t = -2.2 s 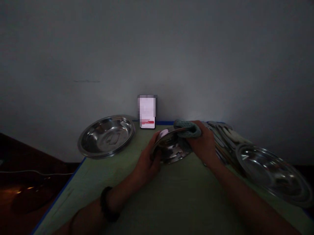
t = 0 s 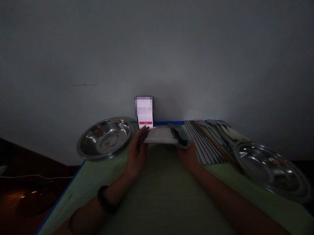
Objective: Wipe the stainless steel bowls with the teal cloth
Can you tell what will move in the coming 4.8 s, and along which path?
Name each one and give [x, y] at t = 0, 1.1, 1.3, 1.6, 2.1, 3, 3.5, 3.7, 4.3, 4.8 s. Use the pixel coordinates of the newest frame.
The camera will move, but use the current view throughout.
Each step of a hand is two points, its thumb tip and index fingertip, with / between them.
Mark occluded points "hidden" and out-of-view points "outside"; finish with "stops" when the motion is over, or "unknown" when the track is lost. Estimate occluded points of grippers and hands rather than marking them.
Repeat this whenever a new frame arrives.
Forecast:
small stainless steel bowl: [163, 135] [164, 136] [162, 139] [163, 136] [163, 136] [162, 136] [163, 139] [168, 146] [166, 146] [163, 141]
left hand: [148, 139]/[147, 127] [151, 141]/[149, 130] [150, 143]/[150, 130] [152, 139]/[151, 131] [152, 140]/[152, 134] [151, 139]/[151, 134] [154, 142]/[153, 133] [157, 147]/[160, 145] [155, 142]/[156, 146] [156, 142]/[153, 134]
right hand: [176, 141]/[171, 134] [176, 141]/[172, 133] [176, 142]/[171, 131] [175, 138]/[171, 134] [174, 138]/[170, 136] [173, 138]/[170, 137] [174, 137]/[175, 127] [180, 134]/[178, 130] [175, 133]/[174, 132] [174, 133]/[173, 132]

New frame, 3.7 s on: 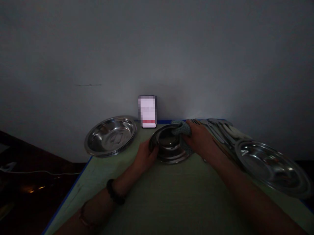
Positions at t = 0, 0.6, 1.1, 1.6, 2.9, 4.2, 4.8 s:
small stainless steel bowl: [171, 144] [169, 144] [165, 139] [167, 139] [168, 123] [174, 112] [195, 130]
teal cloth: [182, 129] [180, 131] [182, 133] [178, 124] [188, 113] [197, 108] [203, 99]
left hand: [160, 144]/[163, 143] [158, 140]/[159, 144] [159, 140]/[156, 133] [161, 130]/[159, 131] [152, 89]/[148, 110] [160, 99]/[159, 84] [185, 109]/[193, 67]
right hand: [183, 132]/[180, 129] [177, 131]/[176, 130] [177, 131]/[175, 131] [180, 129]/[177, 119] [186, 95]/[196, 95] [194, 105]/[197, 93] [201, 104]/[211, 90]

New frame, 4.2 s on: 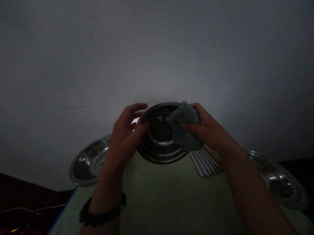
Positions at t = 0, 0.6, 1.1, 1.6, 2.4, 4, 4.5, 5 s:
small stainless steel bowl: [163, 133] [181, 155] [157, 115] [163, 129] [163, 131] [160, 114] [157, 106] [168, 121]
teal cloth: [184, 127] [185, 123] [184, 114] [188, 120] [186, 121] [177, 120] [172, 124] [192, 119]
left hand: [148, 122]/[146, 107] [169, 135]/[172, 97] [143, 115]/[131, 108] [151, 117]/[145, 89] [152, 119]/[151, 91] [148, 119]/[142, 107] [164, 120]/[145, 96] unknown
right hand: [182, 124]/[183, 112] [185, 127]/[191, 116] [187, 104]/[188, 102] [185, 115]/[188, 104] [183, 118]/[185, 110] [177, 117]/[177, 113] [171, 123]/[169, 116] [191, 117]/[189, 114]

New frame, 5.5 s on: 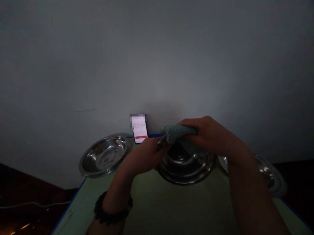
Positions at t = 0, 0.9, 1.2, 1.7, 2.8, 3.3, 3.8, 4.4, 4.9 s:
small stainless steel bowl: [185, 160] [170, 101] [163, 129] [163, 125] [147, 120] [158, 127] [160, 161] [155, 159] [155, 159]
teal cloth: [179, 134] [180, 115] [179, 122] [186, 108] [193, 117] [181, 120] [183, 122] [175, 125] [150, 130]
left hand: [172, 145]/[172, 150] [170, 122]/[148, 102] [159, 134]/[155, 116] [154, 125]/[158, 117] [139, 115]/[146, 115] [152, 120]/[154, 116] [155, 147]/[153, 150] [152, 121]/[159, 117] [150, 127]/[150, 121]
right hand: [185, 135]/[176, 135] [177, 116]/[178, 113] [177, 123]/[176, 115] [189, 103]/[185, 101] [202, 105]/[186, 105] [193, 110]/[181, 112] [195, 105]/[176, 108] [178, 111]/[167, 114] [161, 119]/[155, 118]

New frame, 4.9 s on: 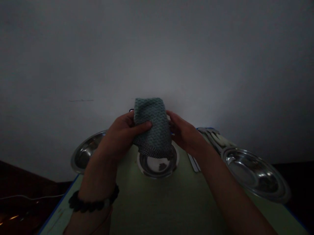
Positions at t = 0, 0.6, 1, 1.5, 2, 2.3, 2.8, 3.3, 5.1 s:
teal cloth: [153, 127] [156, 124] [162, 125] [154, 153] [155, 157] [163, 158] [168, 151] [190, 124] [156, 150]
left hand: [153, 124]/[153, 117] [151, 114]/[156, 122] [157, 124]/[156, 114] [160, 127]/[159, 132] [166, 145]/[158, 135] [159, 147]/[150, 145] [152, 140]/[151, 133] [149, 152]/[145, 153] unknown
right hand: [167, 115]/[158, 113] [172, 114]/[166, 112] [176, 113]/[172, 113] [165, 135]/[159, 122] [170, 143]/[169, 139] [175, 141]/[183, 141] [173, 143]/[170, 131] [191, 111]/[198, 108] [150, 163]/[146, 149]

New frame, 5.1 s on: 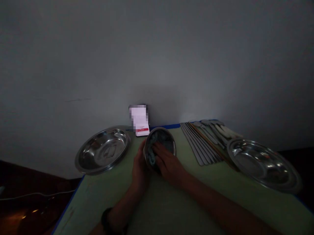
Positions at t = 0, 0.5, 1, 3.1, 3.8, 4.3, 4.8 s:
small stainless steel bowl: hidden hidden [161, 147] [163, 159] [169, 161] [168, 157] [166, 156]
teal cloth: [159, 146] [157, 153] [162, 157] [173, 157] [176, 178] [173, 169] [180, 161]
right hand: [154, 159]/[149, 145] [149, 181]/[144, 156] [162, 187]/[154, 165] [189, 158]/[186, 156] [172, 183]/[168, 182] [162, 185]/[160, 169] [181, 171]/[174, 168]

